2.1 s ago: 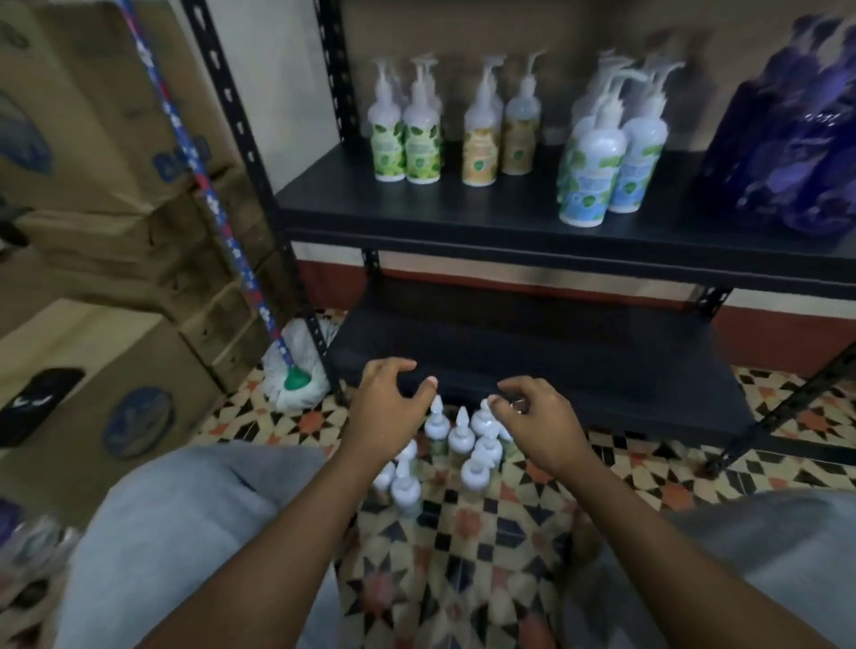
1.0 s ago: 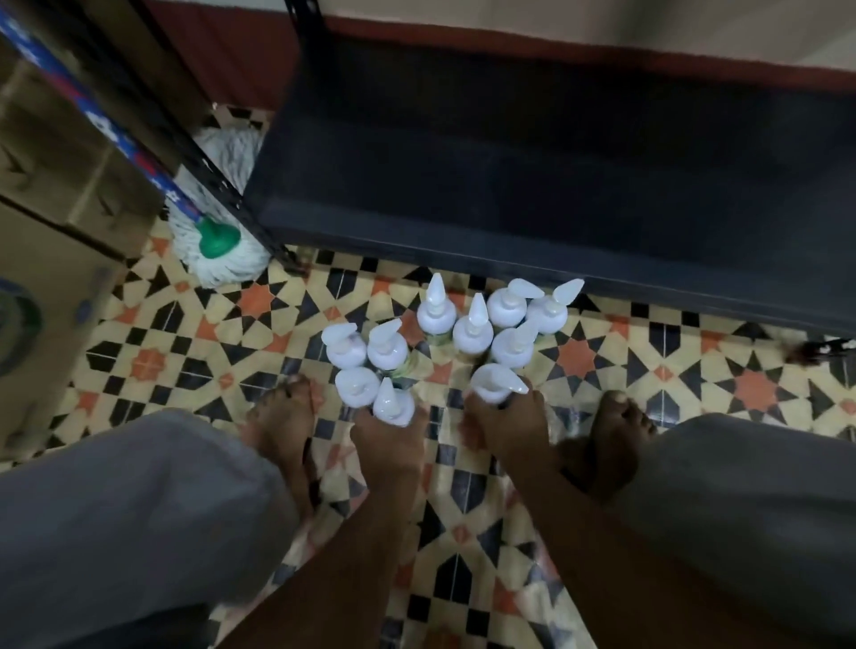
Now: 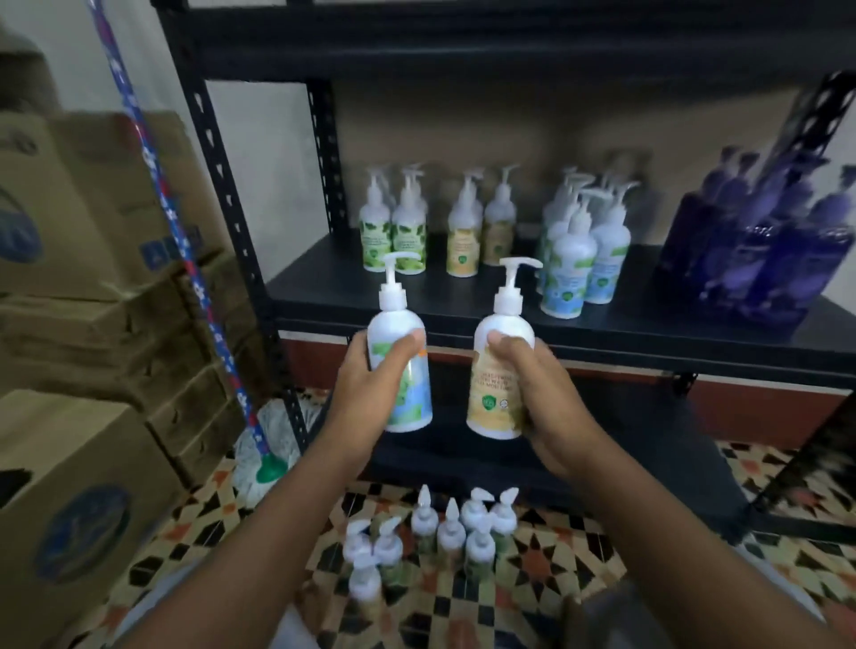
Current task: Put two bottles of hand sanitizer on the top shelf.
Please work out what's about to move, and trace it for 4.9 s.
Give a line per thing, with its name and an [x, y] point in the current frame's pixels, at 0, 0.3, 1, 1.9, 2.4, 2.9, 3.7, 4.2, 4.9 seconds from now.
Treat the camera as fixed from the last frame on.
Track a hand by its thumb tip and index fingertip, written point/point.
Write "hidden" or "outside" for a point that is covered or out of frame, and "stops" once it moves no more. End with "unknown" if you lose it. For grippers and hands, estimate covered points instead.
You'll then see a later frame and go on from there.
blue-label white pump bottle: [400, 364] [423, 403] [411, 408] [418, 280] [419, 288] [418, 288] [412, 289] [350, 280] [529, 304]
yellow-label white pump bottle: [500, 371] [503, 404] [504, 406] [494, 260] [496, 259] [500, 243] stops
left hand: [422, 332]/[406, 332] [429, 385]/[426, 385] [448, 401]/[423, 397] [437, 274]/[431, 266] [435, 281]/[429, 274] [436, 281]/[430, 274] [430, 282]/[423, 276] [376, 279]/[360, 270] [563, 313]/[534, 276]
right hand: [487, 339]/[483, 340] [491, 386]/[479, 383] [487, 414]/[488, 400] [473, 271]/[489, 255] [470, 294]/[508, 265] [481, 272]/[506, 255] [476, 270]/[508, 263] [403, 285]/[424, 274] [628, 311]/[637, 310]

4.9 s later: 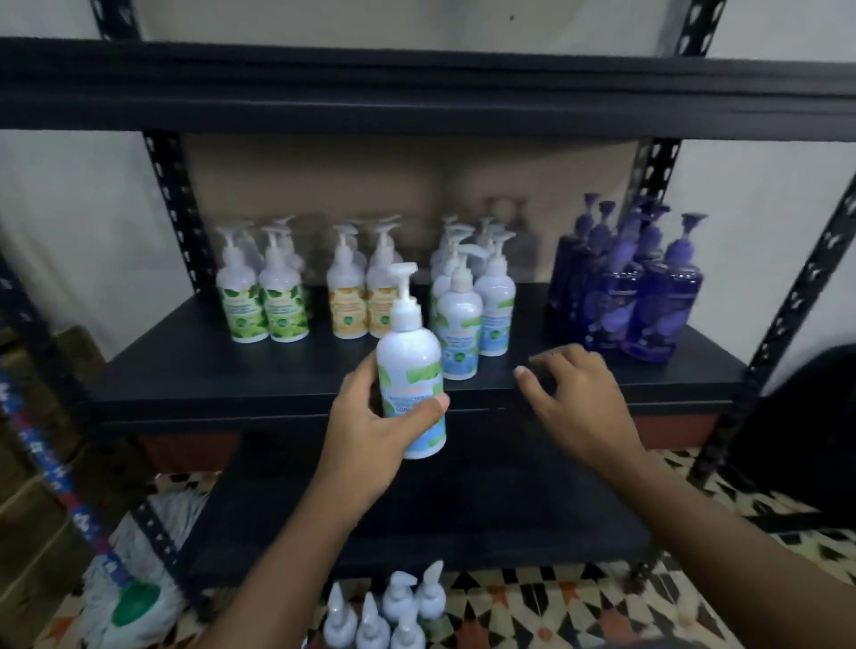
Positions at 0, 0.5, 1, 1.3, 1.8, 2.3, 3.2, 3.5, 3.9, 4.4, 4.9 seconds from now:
blue-label white pump bottle: [412, 384] [504, 335] [504, 330] stops
yellow-label white pump bottle: [372, 630] [372, 630] [372, 630] [372, 630] [372, 630] [372, 630] [372, 630] [375, 640] outside [340, 532] [250, 509]
green-label white pump bottle: [408, 636] [408, 636] [408, 636] [408, 636] [408, 636] [408, 636] [408, 636] [408, 641] outside [412, 553] [347, 516]
left hand: [448, 396]/[414, 351] [537, 358]/[494, 332] [535, 351]/[487, 344] [531, 355]/[494, 353] [533, 350]/[494, 355] [386, 468]/[368, 491] outside/[357, 616] [387, 644]/[366, 611] outside/[367, 647] [344, 543]/[313, 497] [209, 447]/[225, 450]
right hand: [521, 371]/[531, 365] [556, 378]/[560, 358] [560, 377]/[560, 355] [560, 376]/[560, 355] [555, 376]/[560, 356] [494, 435]/[499, 424] outside/[407, 636] outside/[409, 622] outside [401, 554]/[423, 528] [335, 479]/[350, 450]

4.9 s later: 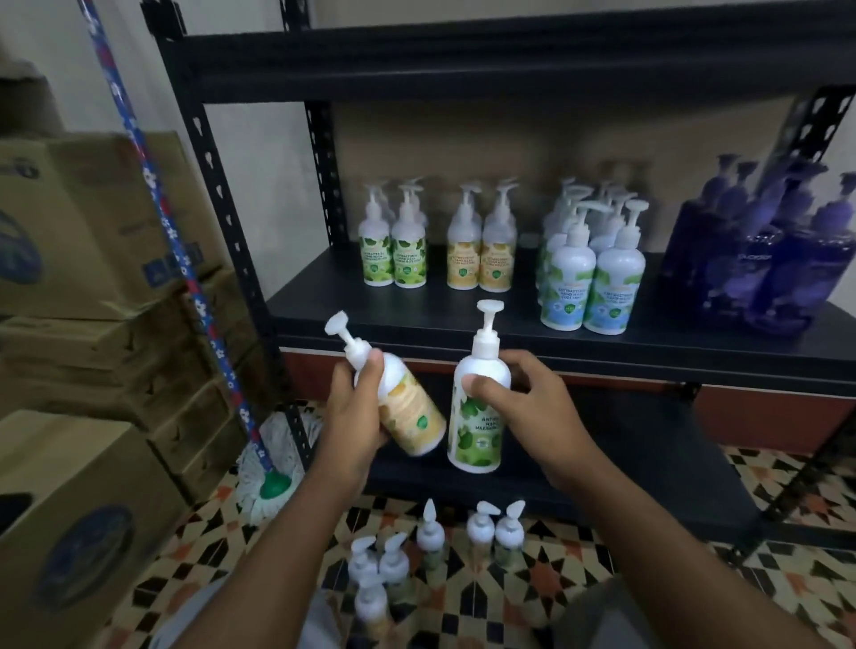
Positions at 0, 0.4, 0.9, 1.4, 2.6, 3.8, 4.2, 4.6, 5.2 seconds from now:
yellow-label white pump bottle: [399, 397] [412, 436] [388, 399] [316, 307] [298, 319] [347, 313] [432, 285] [438, 280] [461, 267]
green-label white pump bottle: [479, 407] [488, 413] [478, 410] [416, 322] [367, 260] stops
left hand: [378, 343]/[386, 349] [430, 409]/[402, 399] [377, 373]/[401, 368] [326, 295]/[319, 283] [310, 305]/[293, 298] [361, 302]/[338, 292] [445, 288]/[431, 266] [450, 304]/[428, 260] [470, 289]/[442, 269]
right hand: [468, 381]/[478, 364] [484, 360]/[479, 383] [449, 417]/[468, 380] [383, 330]/[418, 278] [348, 291]/[373, 276] [449, 307]/[478, 301] [467, 308]/[489, 294] [470, 312]/[492, 296] [469, 313]/[498, 297]

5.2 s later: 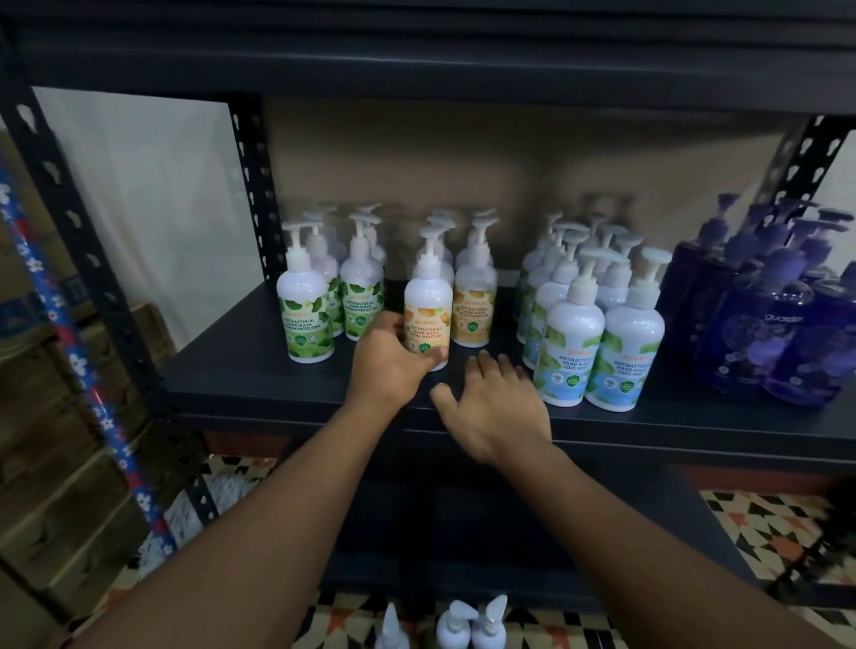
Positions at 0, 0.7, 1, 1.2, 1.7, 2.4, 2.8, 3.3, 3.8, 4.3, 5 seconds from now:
yellow-label white pump bottle: [453, 629] [453, 629] [453, 629] [453, 629] [453, 629] [453, 636] outside [413, 534] [351, 608] [346, 611] [253, 421]
green-label white pump bottle: [488, 629] [488, 629] [488, 629] [488, 629] [488, 629] [489, 637] outside [529, 564] [477, 617] [479, 623] [384, 404]
left hand: [442, 349]/[405, 321] [435, 372]/[398, 344] [414, 437]/[381, 393] [418, 552]/[391, 514] outside outside/[448, 622] outside [436, 522]/[413, 489] [359, 619]/[344, 550] [388, 639]/[347, 580] [264, 417]/[260, 401]
right hand: [442, 383]/[476, 357] [441, 383]/[474, 359] [456, 446]/[478, 394] [514, 556]/[523, 516] outside outside/[498, 622] outside [512, 564]/[528, 517] [455, 600]/[455, 554] [432, 644]/[458, 575] [349, 421]/[377, 385]

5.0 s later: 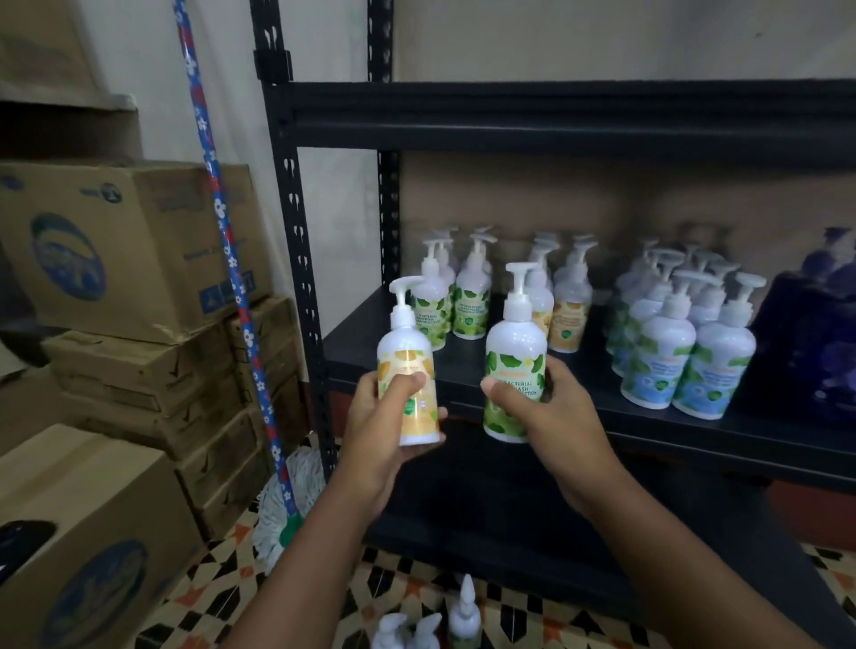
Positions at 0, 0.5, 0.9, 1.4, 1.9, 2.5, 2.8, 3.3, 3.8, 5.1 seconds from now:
yellow-label white pump bottle: [408, 380] [393, 354] [372, 360] [376, 360] [452, 370] [533, 352] [538, 350] [567, 335] [565, 324] [571, 329]
green-label white pump bottle: [514, 373] [465, 327] [468, 319] [467, 312] stops
left hand: [423, 375]/[415, 366] [404, 346]/[393, 339] [384, 349]/[374, 347] [389, 347]/[379, 343] [469, 366]/[465, 359] [565, 365]/[547, 334] [563, 385]/[530, 348] [588, 368]/[554, 351] [580, 353]/[553, 347] outside
right hand: [487, 382]/[505, 360] [441, 335]/[463, 320] [446, 351]/[480, 332] [448, 342]/[480, 325] [556, 402]/[569, 379] [584, 420]/[598, 392] [584, 420]/[603, 389] [591, 428]/[607, 393] [589, 435]/[609, 398] outside

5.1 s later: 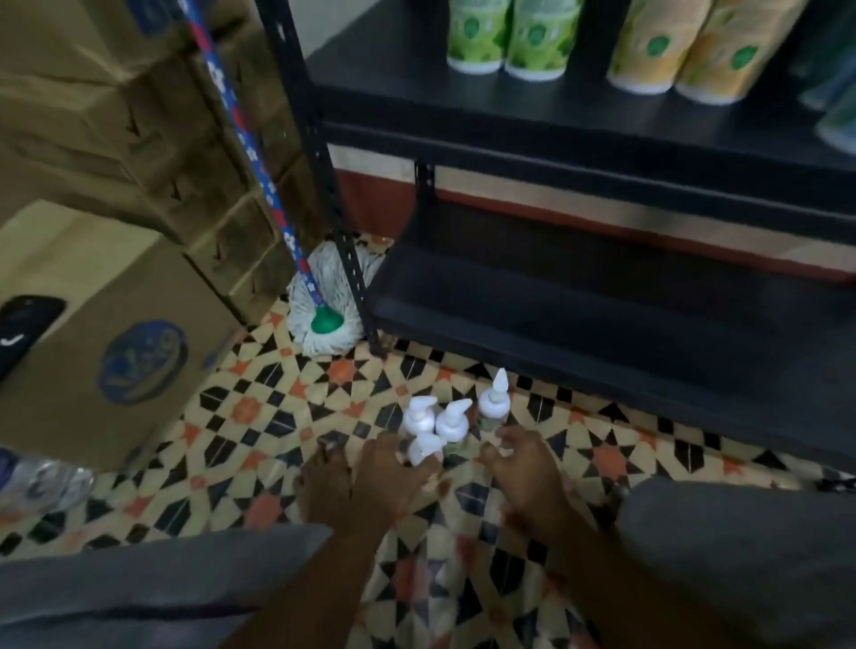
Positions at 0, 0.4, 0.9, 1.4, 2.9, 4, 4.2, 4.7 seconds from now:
yellow-label white pump bottle: [425, 452] [427, 454] [425, 466] [431, 210] [514, 232] [293, 60] [295, 71] [328, 80]
green-label white pump bottle: [452, 427] [452, 422] [480, 442] [622, 238] [736, 230] outside outside outside
left hand: [450, 452]/[432, 441] [441, 463]/[424, 457] [441, 460]/[428, 451] [445, 140]/[440, 123] [558, 238]/[494, 191] [334, 29]/[294, 36] [340, 40]/[293, 38] [375, 54]/[326, 46]
right hand: [483, 445]/[491, 436] [452, 447]/[457, 426] [468, 461]/[479, 439] [581, 215]/[600, 175] [637, 253]/[654, 194] [426, 8]/outside [408, 35]/outside [427, 54]/[486, 21]

